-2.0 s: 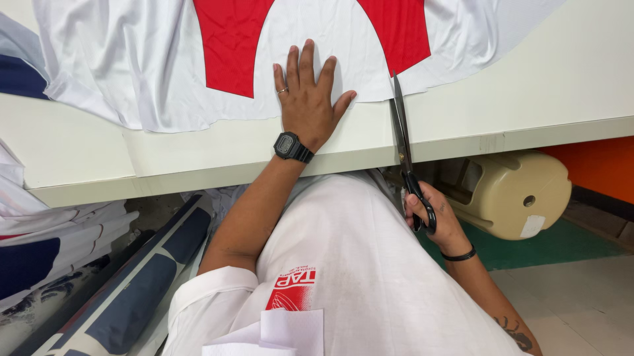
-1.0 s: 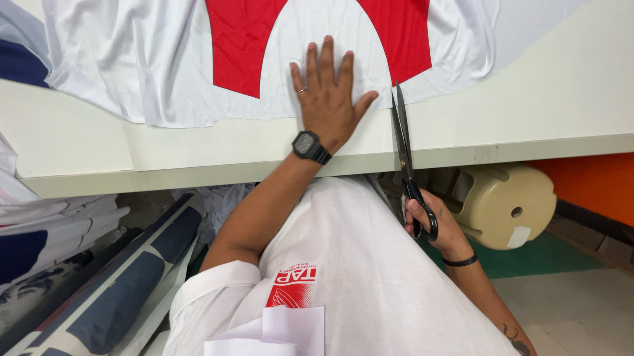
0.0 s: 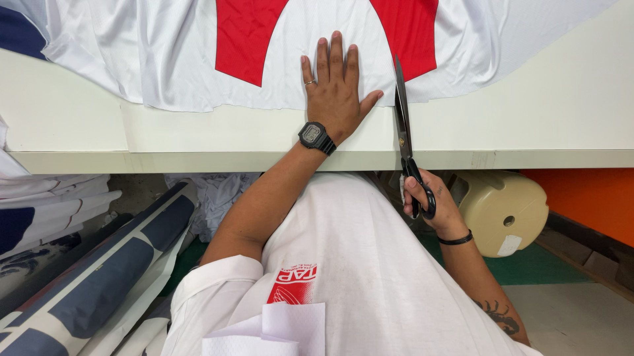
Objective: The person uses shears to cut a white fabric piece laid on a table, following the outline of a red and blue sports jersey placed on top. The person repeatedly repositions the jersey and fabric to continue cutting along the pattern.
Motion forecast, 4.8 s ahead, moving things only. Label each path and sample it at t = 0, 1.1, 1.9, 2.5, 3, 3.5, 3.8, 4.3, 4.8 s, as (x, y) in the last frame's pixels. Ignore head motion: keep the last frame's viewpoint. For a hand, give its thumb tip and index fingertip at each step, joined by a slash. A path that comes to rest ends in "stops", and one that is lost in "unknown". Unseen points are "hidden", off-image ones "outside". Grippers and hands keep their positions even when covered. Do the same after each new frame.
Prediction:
black-handled tailor shears: (407, 150) (413, 152) (413, 128) (419, 126) (419, 110) (417, 101) (419, 98) (422, 93) (417, 63)
left hand: (380, 93)/(352, 47) (380, 94)/(352, 45) (381, 95)/(351, 45) (381, 95)/(351, 46) (380, 94)/(351, 44) (378, 94)/(349, 45) (378, 92)/(349, 45) (379, 90)/(349, 40) (378, 62)/(334, 22)
right hand: (408, 177)/(408, 193) (411, 176)/(420, 193) (417, 152)/(420, 172) (418, 151)/(430, 170) (426, 135)/(432, 155) (425, 124)/(431, 144) (426, 123)/(433, 141) (427, 121)/(441, 136) (430, 86)/(439, 108)

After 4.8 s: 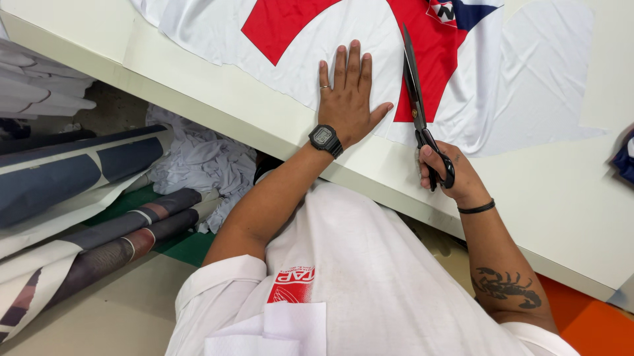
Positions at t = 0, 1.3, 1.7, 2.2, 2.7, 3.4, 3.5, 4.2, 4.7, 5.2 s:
black-handled tailor shears: (420, 121) (419, 107) (421, 107) (428, 107) (432, 101) (431, 95) (432, 95) (435, 86) (440, 83) (443, 83)
right hand: (424, 144)/(423, 165) (425, 133)/(423, 153) (423, 132)/(427, 153) (426, 137)/(438, 154) (437, 123)/(445, 146) (431, 123)/(446, 140) (431, 123)/(447, 140) (440, 114)/(457, 130) (450, 109)/(464, 126) (461, 102)/(469, 123)

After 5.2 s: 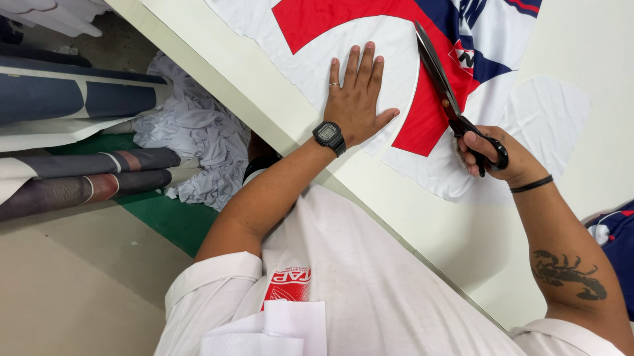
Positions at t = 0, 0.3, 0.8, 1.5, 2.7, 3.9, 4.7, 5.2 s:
black-handled tailor shears: (452, 109) (450, 100) (448, 99) (448, 99) outside (362, 207) (365, 168) (367, 165)
red, white and navy jersey fabric: (436, 40) (436, 40) (436, 40) (436, 40) outside (453, 125) stops
white fabric offcut: hidden hidden hidden hidden (340, 87) (340, 87) (324, 53) (325, 53)
left hand: (397, 111)/(379, 57) (396, 111)/(378, 57) (396, 110)/(378, 56) (395, 110)/(378, 55) outside (335, 106)/(342, 69) (346, 98)/(341, 96) (346, 100)/(341, 98)
right hand: (466, 131)/(467, 153) (460, 126)/(465, 146) (454, 125)/(462, 146) (461, 122)/(462, 143) (479, 23)/outside (349, 250)/(347, 244) (359, 202)/(350, 206) (358, 195)/(351, 204)

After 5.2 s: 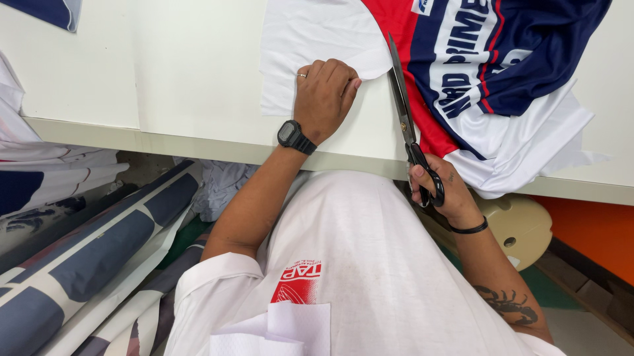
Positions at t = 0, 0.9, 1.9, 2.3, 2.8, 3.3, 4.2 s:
black-handled tailor shears: (409, 132) (416, 131) (410, 106) (415, 104) (415, 102) (405, 87) (415, 82)
left hand: (358, 81)/(353, 82) (362, 77)/(351, 74) (367, 67)/(312, 23) (368, 69)/(312, 23) (374, 71)/(312, 25) (369, 75)/(309, 27) (369, 78)/(311, 27)
right hand: (414, 165)/(410, 176) (416, 166)/(433, 180) (419, 137)/(425, 154) (421, 137)/(432, 151) (433, 132)/(436, 147) (418, 119)/(430, 135) (426, 118)/(445, 127)

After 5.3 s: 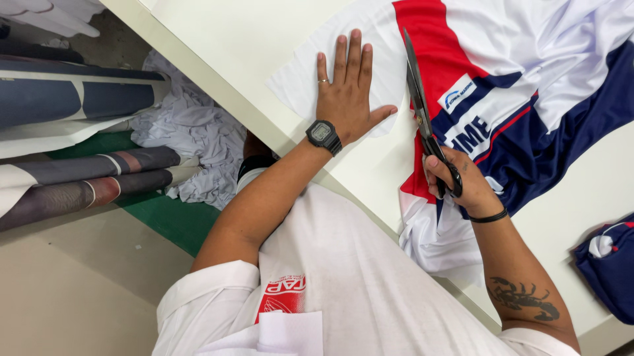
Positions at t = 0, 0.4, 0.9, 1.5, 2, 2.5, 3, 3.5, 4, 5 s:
black-handled tailor shears: (424, 124) (422, 123) (426, 113) (426, 103) (423, 103) (421, 106) (417, 82) (421, 77) (418, 81) (469, 165)
red, white and navy jersey fabric: (510, 114) (510, 114) (510, 114) (510, 114) (510, 114) (510, 114) (510, 114) (510, 114) (510, 114) (521, 96)
white fabric offcut: (342, 69) (342, 69) (342, 69) (342, 69) (342, 69) (342, 69) (342, 69) (342, 69) (345, 95) hidden
left hand: (395, 108)/(366, 43) (395, 108)/(365, 44) (394, 110)/(366, 46) (395, 110)/(366, 46) (395, 110)/(365, 46) (394, 110)/(364, 46) (396, 110)/(366, 47) (400, 108)/(369, 44) (391, 115)/(365, 63) (406, 15)/outside
right hand: (427, 155)/(431, 174) (422, 156)/(436, 176) (434, 141)/(435, 164) (430, 130)/(438, 152) (427, 131)/(436, 153) (424, 131)/(433, 154) (425, 108)/(428, 132) (430, 103)/(429, 126) (423, 99)/(429, 122) (439, 189)/(471, 196)

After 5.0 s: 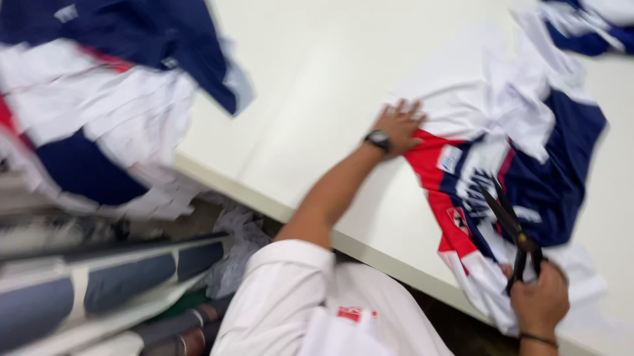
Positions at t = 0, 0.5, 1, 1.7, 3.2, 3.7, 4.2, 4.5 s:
black-handled tailor shears: (520, 237) (580, 266) (580, 186) (410, 276) (400, 258) (398, 236) (395, 240) (442, 275)
red, white and navy jersey fabric: (505, 168) (492, 183) (507, 184) (468, 206) (468, 206) (468, 206) (468, 206) (466, 189)
left hand: (421, 146)/(424, 118) (386, 187)/(379, 152) (389, 150)/(384, 127) (372, 230)/(377, 208) (374, 226)/(378, 205) (374, 226)/(377, 204) (375, 225)/(376, 204) (369, 156)/(366, 148)
right hand: (503, 265)/(537, 266) (542, 294)/(583, 298) (546, 229)/(585, 224) (414, 307)/(410, 316) (397, 281)/(402, 300) (399, 260)/(398, 278) (400, 266)/(397, 282) (428, 310)/(445, 309)

